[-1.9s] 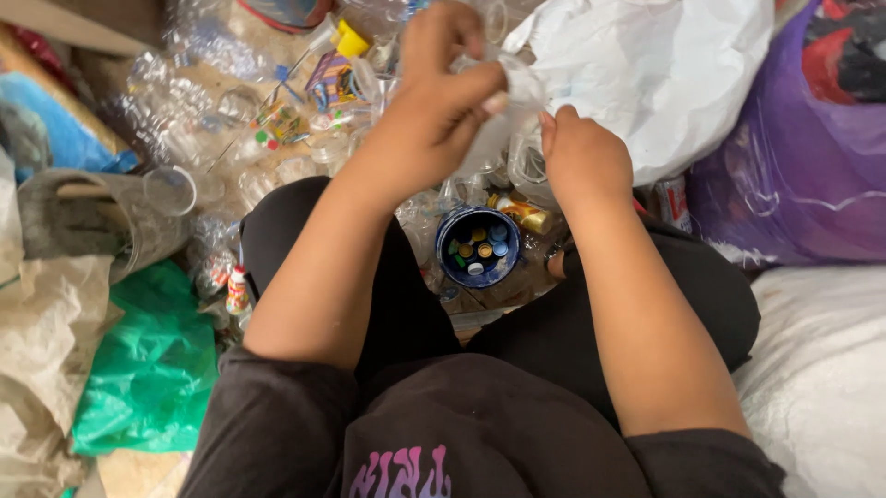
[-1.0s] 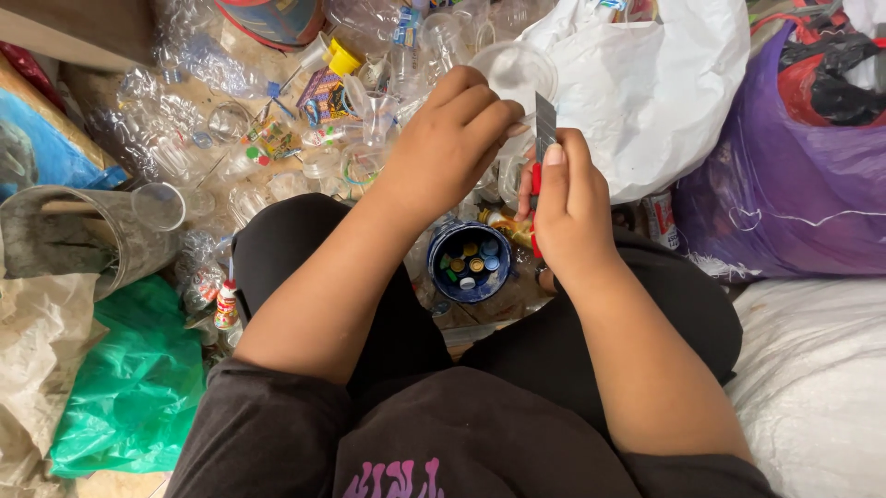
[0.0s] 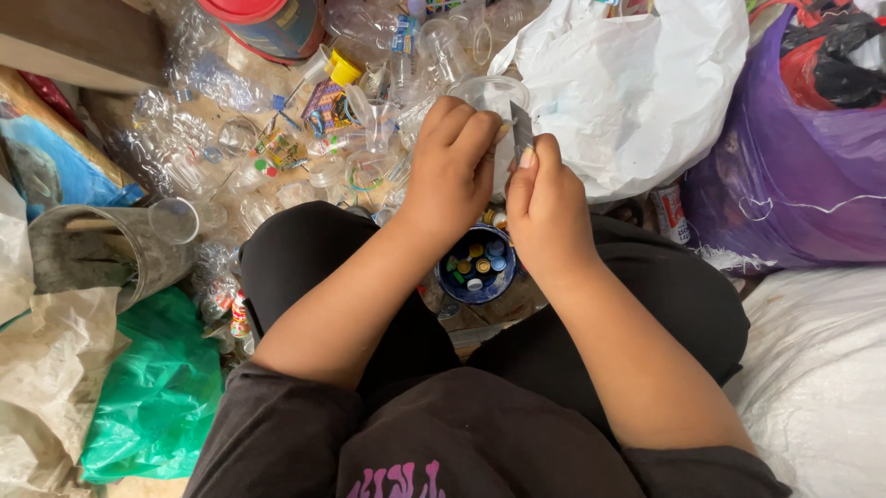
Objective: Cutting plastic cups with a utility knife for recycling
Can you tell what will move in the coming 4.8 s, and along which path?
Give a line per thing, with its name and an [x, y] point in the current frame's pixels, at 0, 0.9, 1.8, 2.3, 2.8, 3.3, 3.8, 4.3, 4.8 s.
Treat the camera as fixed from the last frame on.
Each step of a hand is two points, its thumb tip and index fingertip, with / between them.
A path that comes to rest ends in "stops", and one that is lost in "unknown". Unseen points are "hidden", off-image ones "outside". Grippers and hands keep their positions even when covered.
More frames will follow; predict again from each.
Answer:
red utility knife: [523, 149] [535, 183] [542, 162] [543, 160] [550, 161] [567, 165] [566, 162] [563, 167] [568, 171]
clear plastic cup: [489, 119] [504, 109] [491, 83] [499, 82] [500, 77] [514, 83] stops
left hand: [503, 122]/[502, 136] [499, 122]/[504, 125] [505, 139]/[506, 125] [514, 142]/[511, 124] [511, 141]/[512, 127] [518, 145]/[520, 135] [521, 140]/[514, 122] [525, 144]/[519, 131] [522, 137]/[519, 127]
right hand: [531, 154]/[523, 157] [557, 149]/[520, 171] [536, 171]/[537, 168] [544, 172]/[541, 172] [551, 171]/[551, 172] [552, 163]/[559, 161] [550, 156]/[567, 150] [549, 173]/[549, 170] [548, 170]/[562, 161]

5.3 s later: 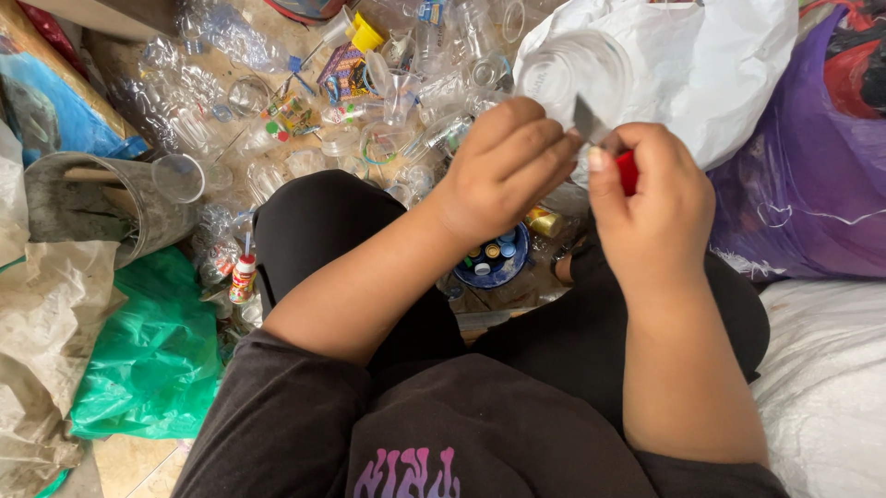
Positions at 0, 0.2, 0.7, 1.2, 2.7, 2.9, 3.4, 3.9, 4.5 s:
red utility knife: [619, 159] [625, 158] [635, 148] [636, 139] [592, 108] [593, 108] [572, 128] [570, 106] [588, 119]
clear plastic cup: [572, 82] [573, 84] [565, 92] [561, 114] [556, 123] [549, 111] [537, 93] [544, 88] [539, 113]
left hand: [578, 145]/[575, 133] [582, 151]/[577, 132] [582, 151]/[578, 127] [559, 155]/[547, 141] [550, 104]/[538, 125] [548, 93]/[525, 119] [535, 103]/[518, 106] [541, 83]/[546, 93] [565, 134]/[534, 143]
right hand: [597, 153]/[614, 144] [604, 145]/[624, 143] [605, 143]/[637, 131] [606, 140]/[631, 119] [596, 119]/[589, 113] [591, 117]/[592, 112] [547, 124]/[575, 118] [570, 101]/[586, 100] [592, 126]/[595, 112]

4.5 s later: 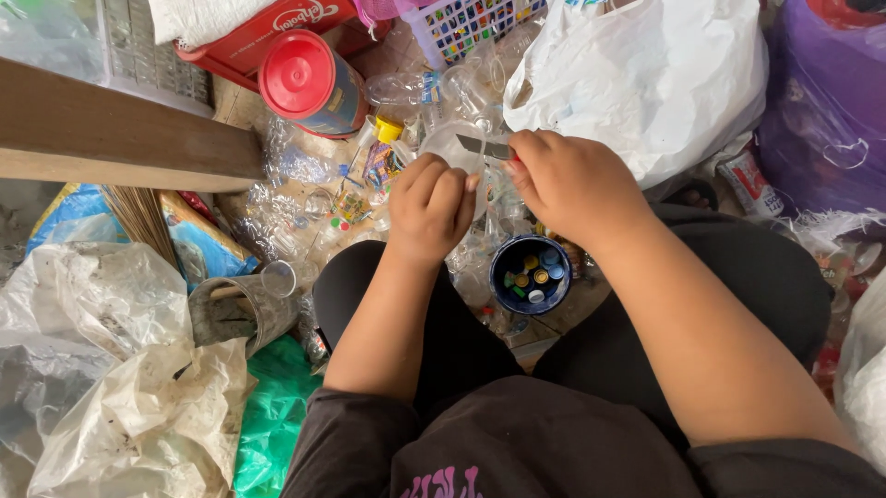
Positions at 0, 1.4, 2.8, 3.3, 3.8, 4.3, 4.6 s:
red utility knife: [514, 156] [516, 165] [516, 172] [509, 160] [494, 173] [530, 120] [570, 117]
clear plastic cup: [455, 163] [434, 155] [440, 173] [437, 144] [432, 171] [447, 209] [462, 188]
left hand: [476, 173]/[464, 186] [458, 188]/[463, 188] [475, 221]/[462, 215] [452, 178]/[443, 165] [451, 163]/[437, 176] [453, 241]/[444, 244] [459, 193]/[443, 199]
right hand: [515, 161]/[521, 149] [507, 172]/[518, 163] [512, 178]/[524, 173] [505, 168]/[514, 159] [495, 178]/[501, 175] [538, 126]/[550, 145] [576, 115]/[563, 154]

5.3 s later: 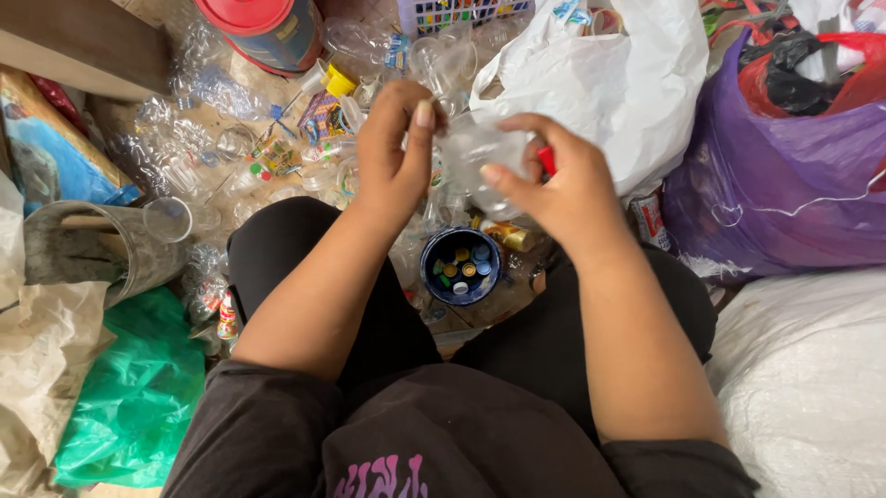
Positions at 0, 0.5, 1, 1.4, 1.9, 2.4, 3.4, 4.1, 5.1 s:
red utility knife: [545, 159] [795, 112] [673, 104] [540, 103] [504, 169] [467, 220] [499, 216] [488, 228] [475, 209]
clear plastic cup: [485, 166] [701, 108] [606, 115] [502, 104] hidden hidden hidden hidden hidden
clear plastic cup: hidden hidden hidden hidden hidden hidden [241, 255] [264, 197] [245, 171]
left hand: [428, 106]/[440, 115] [506, 176]/[506, 171] [509, 147]/[500, 130] [321, 69]/[333, 71] [254, 279]/[254, 283] [279, 299]/[280, 304] [236, 269]/[210, 256] [268, 217]/[252, 193] [251, 216]/[227, 166]
right hand: [490, 175]/[504, 129] [747, 79]/[763, 59] [624, 82]/[646, 120] [515, 91]/[525, 97] [489, 177]/[488, 174] [469, 226]/[463, 201] [477, 204]/[482, 201] [464, 209]/[467, 202] [449, 196]/[445, 173]

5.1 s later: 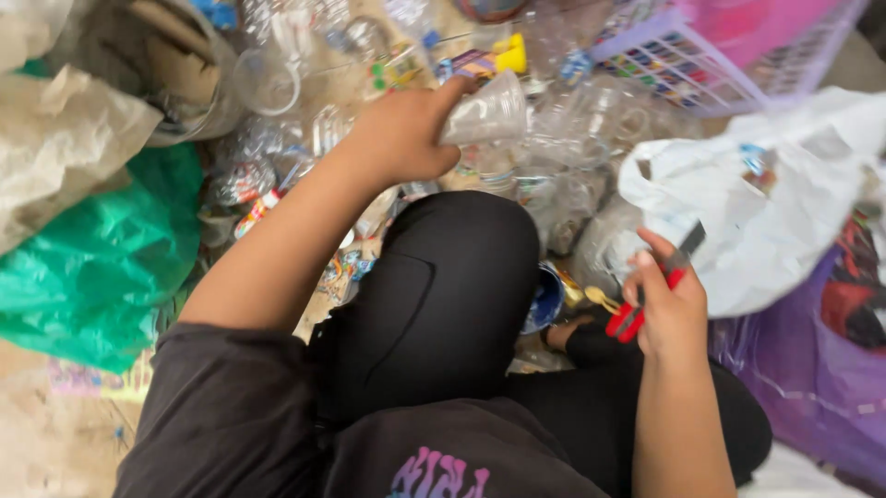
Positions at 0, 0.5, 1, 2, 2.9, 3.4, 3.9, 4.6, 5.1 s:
red utility knife: [659, 284] [800, 319] [818, 309] [767, 279] [742, 259] [732, 261] [704, 245] [759, 285] [699, 264]
clear plastic cup: [483, 111] [728, 257] [760, 247] [724, 237] [726, 219] [704, 216] [681, 208] [743, 230] [692, 238]
left hand: [446, 152]/[464, 91] [700, 313]/[691, 228] [729, 286]/[729, 217] [685, 260]/[691, 207] [734, 251]/[754, 231] [703, 249]/[687, 229] [689, 234]/[684, 217] [595, 142]/[580, 136] [675, 249]/[664, 189]
right hand: [642, 259]/[644, 233] [767, 284]/[780, 271] [798, 279]/[795, 270] [755, 266]/[762, 263] [728, 245]/[722, 238] [715, 250]/[715, 242] [688, 241]/[687, 233] [747, 263]/[737, 261] [693, 264]/[701, 251]

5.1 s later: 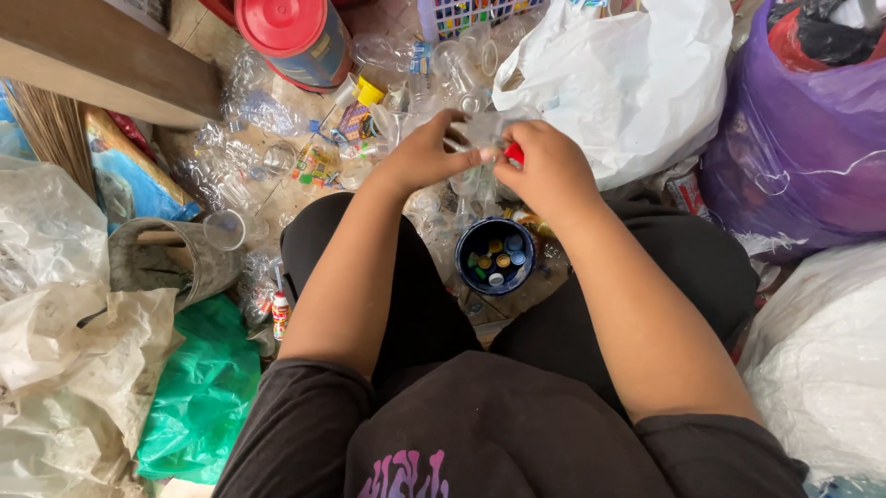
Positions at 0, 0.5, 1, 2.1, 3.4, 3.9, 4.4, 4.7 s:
red utility knife: [514, 152] [533, 145] [520, 152] [499, 142] [545, 150] [540, 157] [515, 178] [506, 162]
clear plastic cup: [491, 138] [478, 157] [467, 149] [472, 154] [492, 161] [491, 182] [470, 151] [473, 148]
left hand: [488, 156]/[463, 118] [483, 131]/[476, 135] [457, 110]/[451, 124] [464, 128]/[452, 139] [455, 118]/[464, 148] [487, 143]/[484, 142] [459, 117]/[458, 116] [456, 123]/[456, 117]
right hand: [503, 157]/[510, 141] [501, 146]/[510, 123] [506, 147]/[521, 160] [495, 146]/[517, 163] [518, 139]/[522, 121] [509, 163]/[511, 155] [493, 173]/[490, 166] [493, 163]/[498, 142]

